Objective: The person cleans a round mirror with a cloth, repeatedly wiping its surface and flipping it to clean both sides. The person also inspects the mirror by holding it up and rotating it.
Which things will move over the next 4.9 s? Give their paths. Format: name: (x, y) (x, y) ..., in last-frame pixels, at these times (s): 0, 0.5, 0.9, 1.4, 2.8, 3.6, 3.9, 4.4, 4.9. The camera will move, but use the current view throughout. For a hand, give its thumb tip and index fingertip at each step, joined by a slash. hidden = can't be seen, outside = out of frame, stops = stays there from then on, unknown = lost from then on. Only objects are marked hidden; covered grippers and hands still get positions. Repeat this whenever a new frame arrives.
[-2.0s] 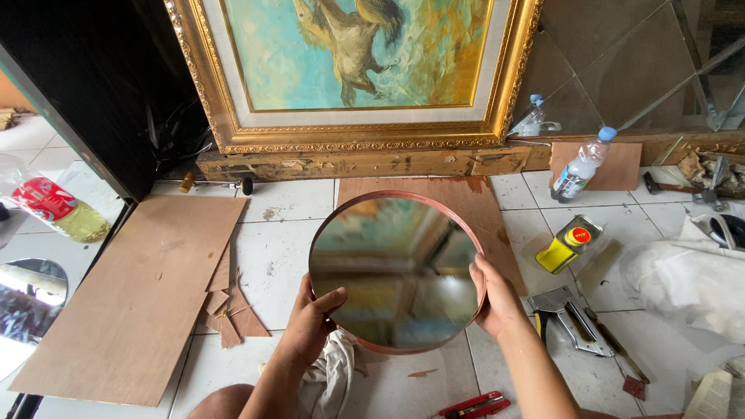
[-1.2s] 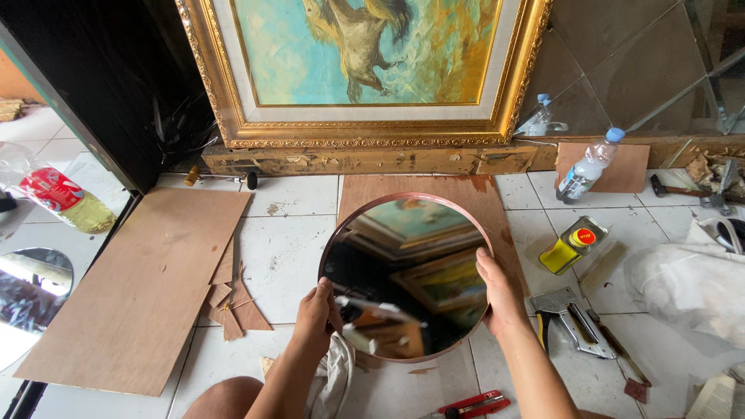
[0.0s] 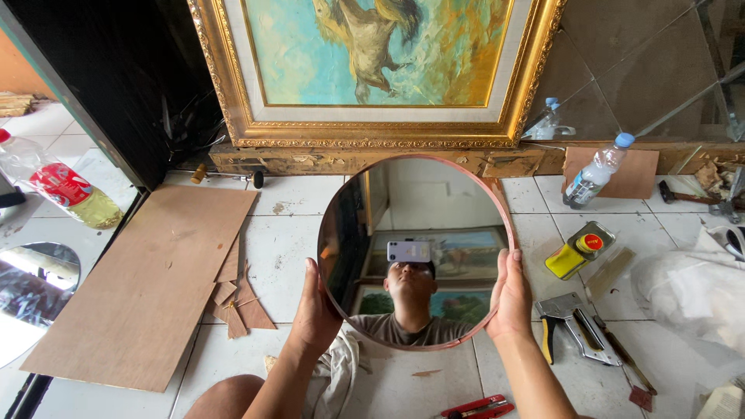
round mirror with copper-red rim: (417, 253) (417, 241) (443, 231) (435, 224) (406, 272) (391, 273) stops
off-white wiping cloth: (335, 372) (335, 372) (335, 372) (335, 372) (387, 301) (408, 258) (396, 265) (373, 263) (386, 259)
left hand: (309, 260)/(348, 245) (348, 269)/(353, 251) (363, 281)/(356, 263) (388, 291)/(382, 298) (342, 273)/(353, 282) (325, 271)/(326, 271) stops
right hand: (518, 255)/(516, 244) (522, 266)/(520, 246) (545, 261)/(536, 243) (534, 259)/(522, 243) (379, 327)/(369, 324) (411, 209)/(414, 208) (388, 222)/(386, 220) (352, 232)/(346, 221) (380, 212)/(387, 196)

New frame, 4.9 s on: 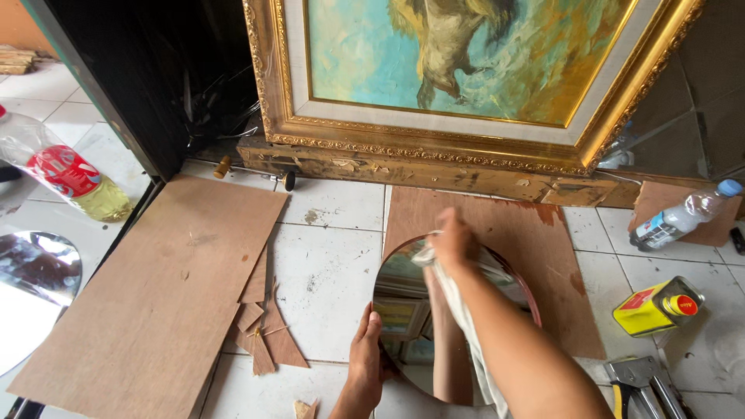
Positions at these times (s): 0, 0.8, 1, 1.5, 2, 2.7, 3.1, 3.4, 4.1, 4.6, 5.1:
round mirror with copper-red rim: (456, 320) (458, 322) (457, 320) (459, 317) (494, 360) (499, 373) (520, 395) (493, 381) (499, 357) (507, 383) (486, 353)
off-white wiping cloth: (463, 317) (548, 320) (499, 310) outside hidden hidden hidden hidden hidden hidden hidden
left hand: (375, 311)/(370, 304) (363, 310)/(383, 302) (354, 310)/(381, 297) (366, 299)/(375, 299) (413, 361)/(399, 375) (405, 380)/(386, 372) (426, 416)/(416, 369) (384, 372)/(374, 362) outside/(383, 332) outside/(385, 332) (413, 374)/(370, 329)
right hand: (432, 238)/(441, 220) (485, 267)/(484, 257) (392, 258)/(395, 254) (567, 367)/(571, 359) (626, 373)/(561, 358) (669, 393)/(603, 373) (641, 402)/(630, 406) (674, 376)/(607, 367) (601, 326)/(597, 321) (604, 326)/(593, 318) (585, 346)/(595, 346)

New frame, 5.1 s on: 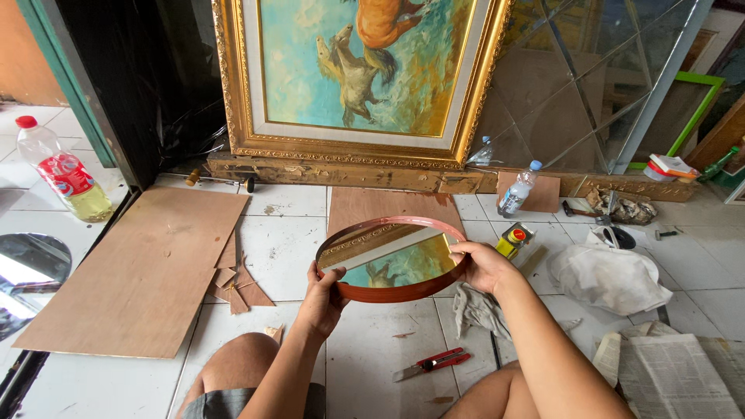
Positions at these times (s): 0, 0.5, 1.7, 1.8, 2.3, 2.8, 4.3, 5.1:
round mirror with copper-red rim: (392, 258) (412, 279) (406, 266) (410, 272) (408, 278) (402, 265) (409, 290) (419, 319)
left hand: (345, 265)/(318, 259) (324, 253)/(322, 247) (351, 276)/(343, 256) (346, 279)/(341, 256) (341, 271)/(337, 251) (329, 262)/(328, 255) (335, 275)/(338, 269) (351, 273)/(343, 264)
right hand: (449, 247)/(456, 248) (464, 236)/(464, 241) (467, 241)/(466, 242) (469, 231)/(465, 235) (464, 241)/(461, 244) (461, 233)/(461, 232) (458, 240)/(457, 242) (446, 236)/(442, 233)

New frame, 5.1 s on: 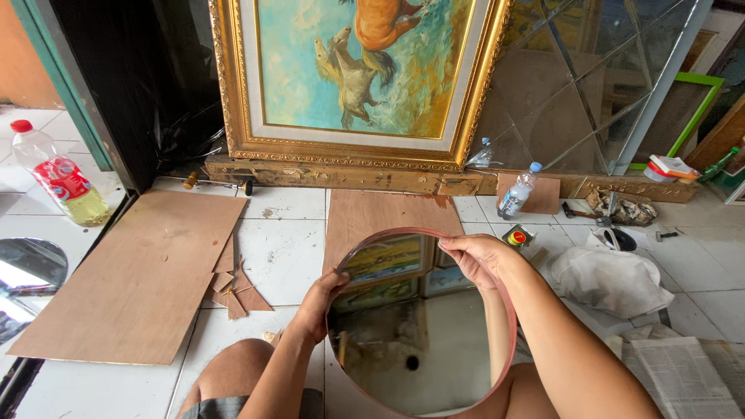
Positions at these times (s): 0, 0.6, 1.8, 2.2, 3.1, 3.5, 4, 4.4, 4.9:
round mirror with copper-red rim: (420, 322) (368, 221) (415, 233) (405, 213) (385, 267) (396, 291) (393, 290) (389, 282) (390, 275)
left hand: (352, 276)/(343, 267) (419, 247)/(430, 217) (284, 184)/(286, 192) (359, 206)/(354, 205) (340, 296)/(328, 289) (320, 272)/(330, 277) (344, 279)/(338, 258) (334, 268)/(334, 255) (349, 278)/(345, 272)
right hand: (447, 239)/(443, 235) (405, 186)/(428, 181) (484, 207)/(476, 206) (389, 287)/(380, 237) (447, 260)/(437, 260) (461, 253)/(452, 263) (446, 268)/(445, 265) (450, 254)/(446, 260) (445, 265)/(448, 270)

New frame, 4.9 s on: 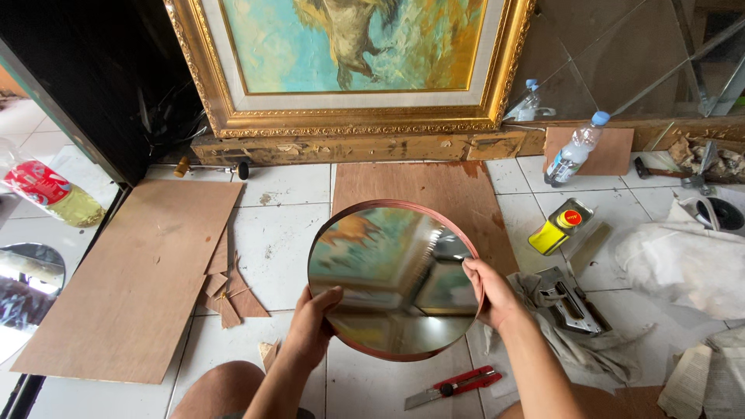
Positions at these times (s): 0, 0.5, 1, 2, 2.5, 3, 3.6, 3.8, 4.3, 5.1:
round mirror with copper-red rim: (396, 279) (387, 291) (394, 307) (382, 264) (399, 205) (424, 200) (424, 183) (416, 174) (374, 257) (339, 224)
off-white wiping cloth: (570, 338) (570, 338) (570, 338) (570, 338) (570, 338) (570, 338) (570, 338) (570, 338) (574, 340) (406, 260)
left hand: (339, 292)/(337, 282) (321, 289)/(321, 289) (326, 288)/(324, 290) (313, 278)/(318, 289) (238, 213)/(256, 203) (226, 190)/(247, 207) (307, 170)/(346, 176) (313, 184)/(337, 178) (317, 286)/(322, 284) (290, 268)/(304, 254)
right hand: (467, 260)/(471, 266) (452, 265)/(456, 261) (452, 273)/(447, 276) (457, 256)/(429, 252) (413, 242)/(436, 225) (471, 189)/(491, 162) (514, 131)/(507, 128) (514, 105)/(515, 118) (510, 309)/(503, 301) (394, 225)/(404, 224)

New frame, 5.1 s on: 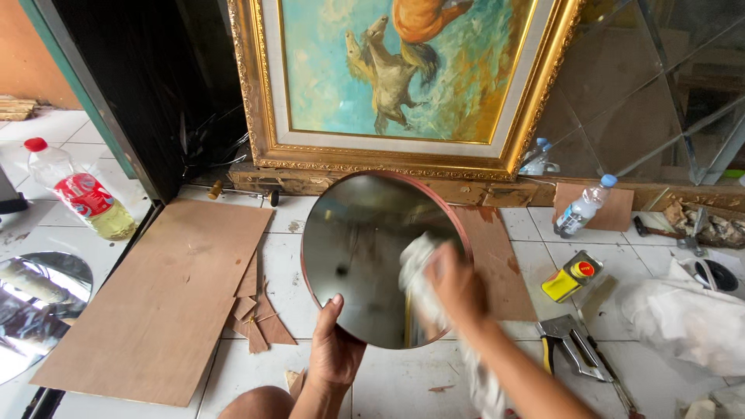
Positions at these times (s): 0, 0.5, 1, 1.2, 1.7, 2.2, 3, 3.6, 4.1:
round mirror with copper-red rim: (385, 258) (385, 260) (388, 273) (357, 254) (370, 264) (412, 289) (419, 313) (417, 285) (418, 292)
off-white wiping cloth: (436, 297) (423, 317) (419, 271) (409, 275) (444, 275) (444, 270) (584, 371) stops
left hand: (339, 297)/(349, 284) (328, 292)/(338, 282) (333, 304)/(345, 281) (304, 294)/(324, 266) (315, 300)/(330, 277) (330, 324)/(352, 298) (342, 305)/(364, 299) (376, 301)/(371, 322) outside
right hand: (429, 263)/(438, 262) (341, 302)/(341, 302) (331, 290)/(326, 286) (402, 299)/(402, 299) (431, 216)/(436, 219) (438, 186)/(444, 173) (595, 335)/(604, 330) (473, 296)/(468, 301) (435, 415)/outside

